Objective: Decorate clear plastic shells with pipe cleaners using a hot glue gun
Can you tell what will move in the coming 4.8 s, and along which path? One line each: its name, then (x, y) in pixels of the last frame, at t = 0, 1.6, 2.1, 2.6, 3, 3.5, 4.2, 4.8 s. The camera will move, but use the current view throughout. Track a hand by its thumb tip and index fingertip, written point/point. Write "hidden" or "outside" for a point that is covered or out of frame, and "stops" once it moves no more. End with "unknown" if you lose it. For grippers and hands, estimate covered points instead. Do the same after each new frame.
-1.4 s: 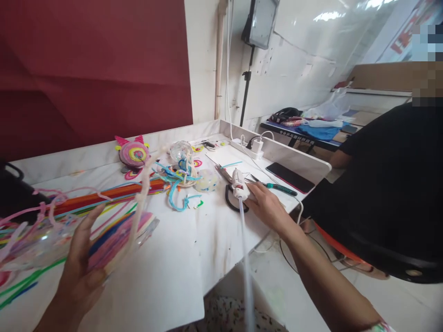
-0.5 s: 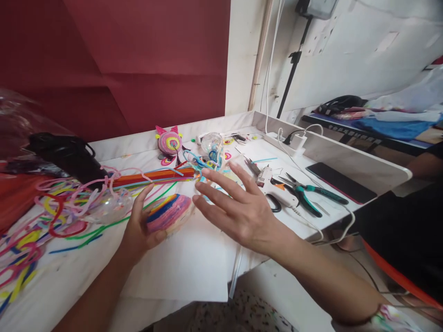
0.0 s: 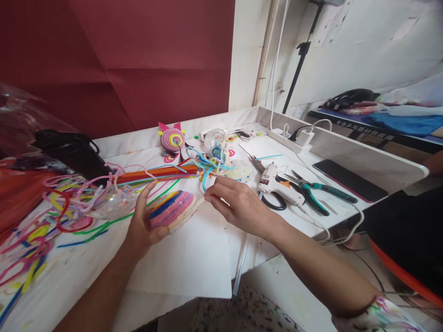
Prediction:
plastic shell wrapped in rainbow pipe cleaners: (172, 210) (170, 218) (171, 221) (171, 223) (172, 225) (185, 206) (174, 206) (171, 212)
cream pipe cleaner: (199, 203) (197, 209) (197, 213) (196, 219) (195, 225) (199, 209) (188, 208) (186, 215)
left hand: (173, 223)/(157, 181) (158, 239)/(154, 184) (154, 246)/(155, 184) unknown
right hand: (207, 197)/(207, 201) (197, 205)/(203, 208) (197, 212)/(203, 210) (198, 220)/(201, 212) (202, 221)/(198, 211) (205, 207)/(208, 199) (186, 212)/(194, 202) (189, 218)/(187, 208)

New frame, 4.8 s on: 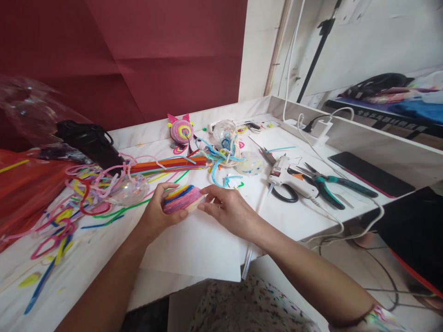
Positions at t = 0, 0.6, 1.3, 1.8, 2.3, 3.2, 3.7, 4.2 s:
cream pipe cleaner: (197, 203) (197, 205) (198, 204) (201, 204) (202, 202) (211, 203) stops
left hand: (189, 209)/(178, 188) (190, 210)/(179, 188) (190, 209)/(178, 187) (190, 210)/(177, 186) (189, 210)/(178, 185) (189, 213)/(178, 184) (188, 219)/(177, 178) (191, 220)/(176, 177)
right hand: (199, 206)/(198, 196) (201, 205)/(200, 202) (205, 203)/(203, 196) (209, 198)/(208, 202) (213, 195)/(210, 202) (225, 210)/(224, 200) (221, 213)/(220, 200) (219, 208)/(213, 205)

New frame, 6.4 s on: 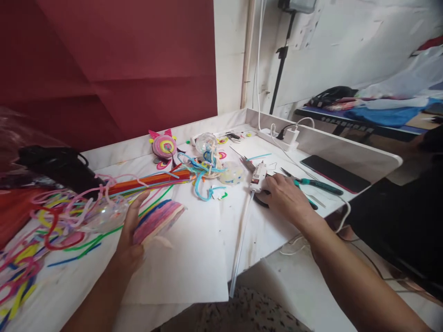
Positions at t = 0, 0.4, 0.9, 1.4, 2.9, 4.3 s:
white hot glue gun: (261, 177) (277, 170) (264, 222) (243, 247) (228, 273) (239, 247)
right hand: (268, 192)/(267, 187) (283, 184)/(277, 172) (268, 246)/(250, 227) (245, 271)/(235, 264) (229, 290)/(224, 289) (237, 264)/(248, 272)

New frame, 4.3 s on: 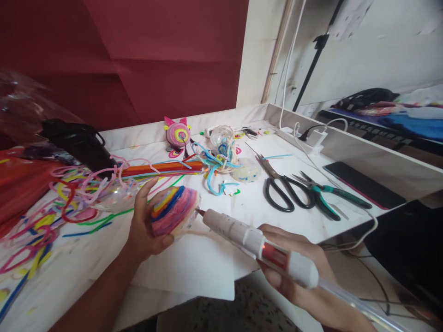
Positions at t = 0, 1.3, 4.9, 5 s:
white hot glue gun: (262, 249) (267, 244) (283, 185) (280, 184)
cream pipe cleaner: (197, 231) (198, 250) hidden (197, 222)
right hand: (257, 266)/(268, 277) (267, 265)/(284, 276) (286, 198)/(285, 190) (286, 199)/(285, 192)

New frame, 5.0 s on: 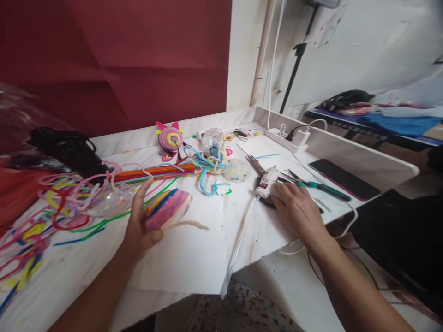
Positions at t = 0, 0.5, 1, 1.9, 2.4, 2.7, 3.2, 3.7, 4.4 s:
plastic shell wrapped in rainbow pipe cleaners: (167, 209) (170, 211) (171, 212) (170, 218) (171, 221) (170, 224) (170, 232) (169, 229) (184, 212)
white hot glue gun: (269, 183) (275, 190) stops
cream pipe cleaner: (189, 222) (196, 223) (194, 218) (192, 213) (192, 216) (191, 219) (188, 237) (181, 235) (191, 223)
left hand: (163, 229)/(153, 181) (174, 229)/(155, 181) (173, 233)/(156, 181) (165, 242)/(154, 183) (164, 249)/(153, 184) (161, 253)/(152, 184) (153, 264)/(156, 187) unknown
right hand: (274, 196)/(274, 190) (207, 240)/(206, 218) (209, 211)/(204, 217) (193, 205)/(203, 206) (195, 211)/(202, 206) (194, 212)/(202, 208) (199, 224)/(195, 205) (196, 228)/(195, 209) (207, 213)/(207, 196)

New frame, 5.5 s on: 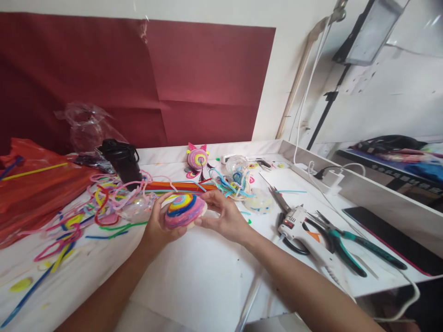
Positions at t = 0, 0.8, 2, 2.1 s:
cream pipe cleaner: (203, 212) (203, 219) stops

